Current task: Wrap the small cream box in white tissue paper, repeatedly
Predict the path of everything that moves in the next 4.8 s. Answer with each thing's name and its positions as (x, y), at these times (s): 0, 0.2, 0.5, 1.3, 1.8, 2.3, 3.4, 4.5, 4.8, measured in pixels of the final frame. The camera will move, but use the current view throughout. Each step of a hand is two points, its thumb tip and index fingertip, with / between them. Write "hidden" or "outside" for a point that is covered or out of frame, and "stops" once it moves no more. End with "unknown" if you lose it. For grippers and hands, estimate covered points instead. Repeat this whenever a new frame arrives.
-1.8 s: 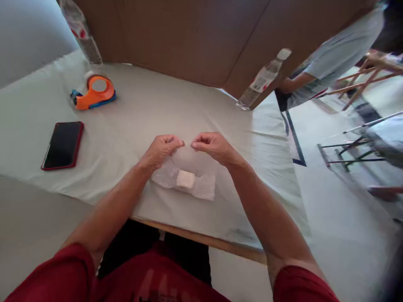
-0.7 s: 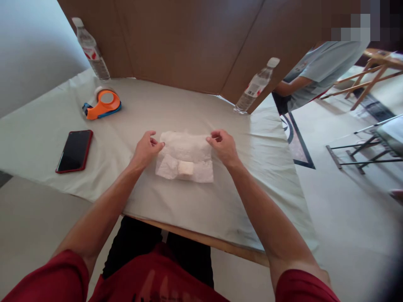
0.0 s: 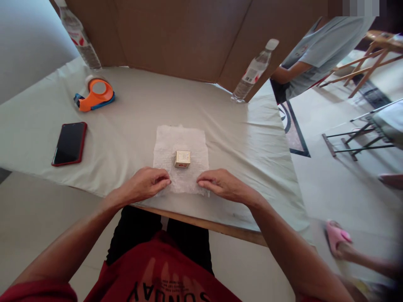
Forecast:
small cream box: (183, 159) (183, 159) (207, 153) (236, 166) (236, 166) (236, 166) (181, 160) (181, 165) (179, 164)
left hand: (168, 181)/(166, 185) (175, 173)/(177, 155) (181, 186)/(182, 156) (175, 188)/(178, 167) (175, 190)/(178, 167) (178, 174)/(178, 154) (173, 193)/(177, 184) (164, 181)/(169, 182) (169, 163)/(170, 164)
right hand: (200, 183)/(200, 189) (189, 166)/(185, 152) (204, 160)/(207, 147) (264, 171)/(267, 164) (288, 195)/(282, 181) (185, 176)/(184, 162) (180, 167)/(181, 155) (182, 173)/(183, 153) (187, 174)/(188, 163)

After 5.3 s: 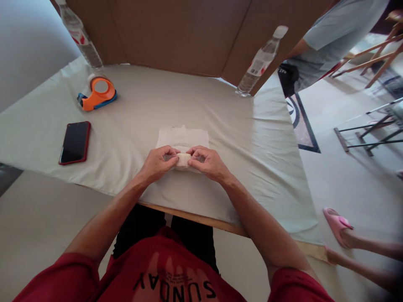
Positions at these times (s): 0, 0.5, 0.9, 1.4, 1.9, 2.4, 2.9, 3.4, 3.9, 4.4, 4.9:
white tissue paper: (183, 149) (185, 153) (185, 153) (185, 154) (185, 154) (183, 153) (184, 153) (184, 153) (188, 151) (192, 151) (194, 156)
left hand: (178, 157)/(175, 160) (176, 159)/(173, 163) (175, 160)/(173, 160) (179, 159)/(176, 158) (169, 158)/(169, 150) (161, 160)/(153, 155) (157, 164)/(154, 165) (163, 163)/(155, 167) (175, 160)/(169, 162) (177, 166)/(181, 168) (184, 171)/(184, 161)
right hand: (190, 162)/(195, 165) (189, 163)/(195, 167) (190, 163)/(195, 168) (190, 161)/(193, 162) (180, 171)/(176, 169) (175, 171)/(175, 166) (177, 168)/(175, 166) (175, 167)/(177, 169) (176, 168)/(173, 148) (188, 170)/(180, 153) (207, 171)/(212, 162)

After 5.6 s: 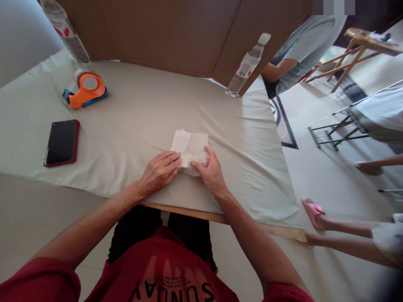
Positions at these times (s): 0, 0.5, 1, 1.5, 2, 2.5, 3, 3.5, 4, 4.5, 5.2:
small cream box: (186, 163) (189, 167) (189, 167) hidden hidden hidden (186, 169) (187, 171) (186, 169) (187, 170) (185, 173)
white tissue paper: (190, 153) (190, 154) (189, 154) (185, 151) (184, 153) (185, 151) (185, 154) (186, 155) (187, 156) (187, 167) (185, 171)
left hand: (177, 166)/(184, 162) (182, 177)/(188, 169) (184, 171)/(186, 169) (188, 170)/(189, 169) (183, 171)/(187, 172) (184, 164)/(183, 166) (184, 164)/(184, 167) (186, 164)/(188, 161) (183, 164)/(179, 152) (185, 163)/(182, 159) (173, 175)/(183, 162)
right hand: (193, 161)/(202, 146) (195, 162)/(208, 145) (195, 162)/(200, 169) (190, 162)/(189, 167) (188, 172)/(183, 163) (189, 173)/(184, 165) (188, 148)/(188, 146) (184, 145)/(186, 146) (188, 147)/(185, 146) (189, 163)/(182, 162) (189, 184)/(181, 163)

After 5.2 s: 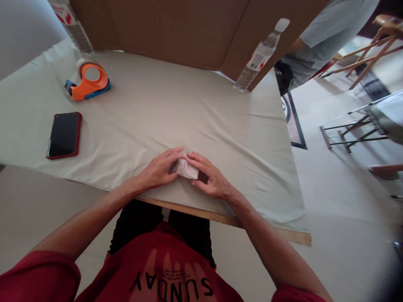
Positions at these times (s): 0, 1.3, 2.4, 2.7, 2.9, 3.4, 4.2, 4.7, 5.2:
small cream box: (188, 170) (188, 157) (188, 160) (188, 160) (190, 160) (186, 163) stops
white tissue paper: (187, 169) (188, 152) (188, 154) (188, 156) (189, 156) (186, 159) stops
left hand: (174, 172)/(186, 159) (188, 158)/(180, 147) (186, 162)/(189, 153) (185, 165)/(189, 155) (187, 165)/(191, 154) (185, 158)/(184, 141) (184, 157)/(183, 135) stops
right hand: (191, 182)/(184, 160) (189, 157)/(191, 146) (196, 146)/(191, 149) (190, 145)/(190, 142) (192, 146)/(192, 148) (185, 165)/(187, 154) (195, 156)/(195, 146) (183, 150)/(183, 153) (204, 144)/(201, 147)

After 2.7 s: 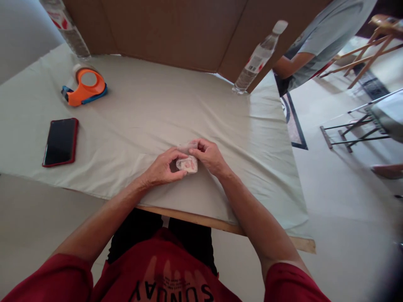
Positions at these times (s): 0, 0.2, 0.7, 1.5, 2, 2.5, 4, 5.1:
strip of clear tape: hidden hidden hidden (193, 160) (185, 157) (197, 162) hidden hidden
left hand: (185, 170)/(189, 160) (187, 171)/(191, 159) (185, 164)/(184, 146) (184, 162)/(182, 140) (184, 161)/(184, 140) (184, 162)/(184, 142) (183, 162)/(179, 143) (184, 162)/(182, 139)
right hand: (190, 150)/(190, 147) (192, 151)/(192, 153) (185, 170)/(187, 158) (195, 162)/(195, 151) (183, 155)/(183, 158) (204, 150)/(201, 152) (287, 162)/(282, 165) (184, 153)/(185, 158)

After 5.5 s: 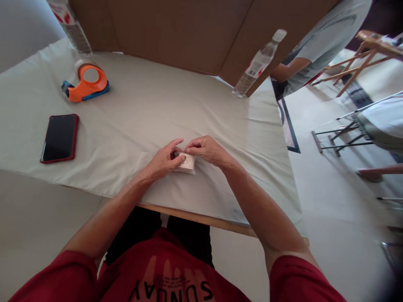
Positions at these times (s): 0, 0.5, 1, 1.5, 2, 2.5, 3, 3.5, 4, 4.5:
small cream box: (186, 164) (188, 163) (187, 163) (187, 163) (188, 168) (189, 172) (188, 170) (189, 169) (184, 156) (180, 167)
white tissue paper: (186, 162) (187, 162) (187, 161) (187, 162) (188, 165) (189, 167) (188, 166) (188, 164) (182, 152) (182, 151)
left hand: (186, 158)/(184, 140) (186, 157)/(187, 144) (185, 157)/(185, 143) (185, 158)/(184, 143) (185, 164)/(183, 144) (186, 171)/(187, 144) (186, 170)/(187, 143) (186, 169)/(185, 142) (187, 166)/(182, 129) (177, 145)/(174, 148)
right hand: (187, 150)/(187, 155) (187, 150)/(185, 155) (192, 148)/(189, 148) (191, 142)/(191, 148) (193, 154)/(188, 157) (196, 160)/(191, 163) (192, 153)/(189, 159) (192, 155)/(189, 156) (188, 139)/(188, 145) (187, 122)/(190, 130)

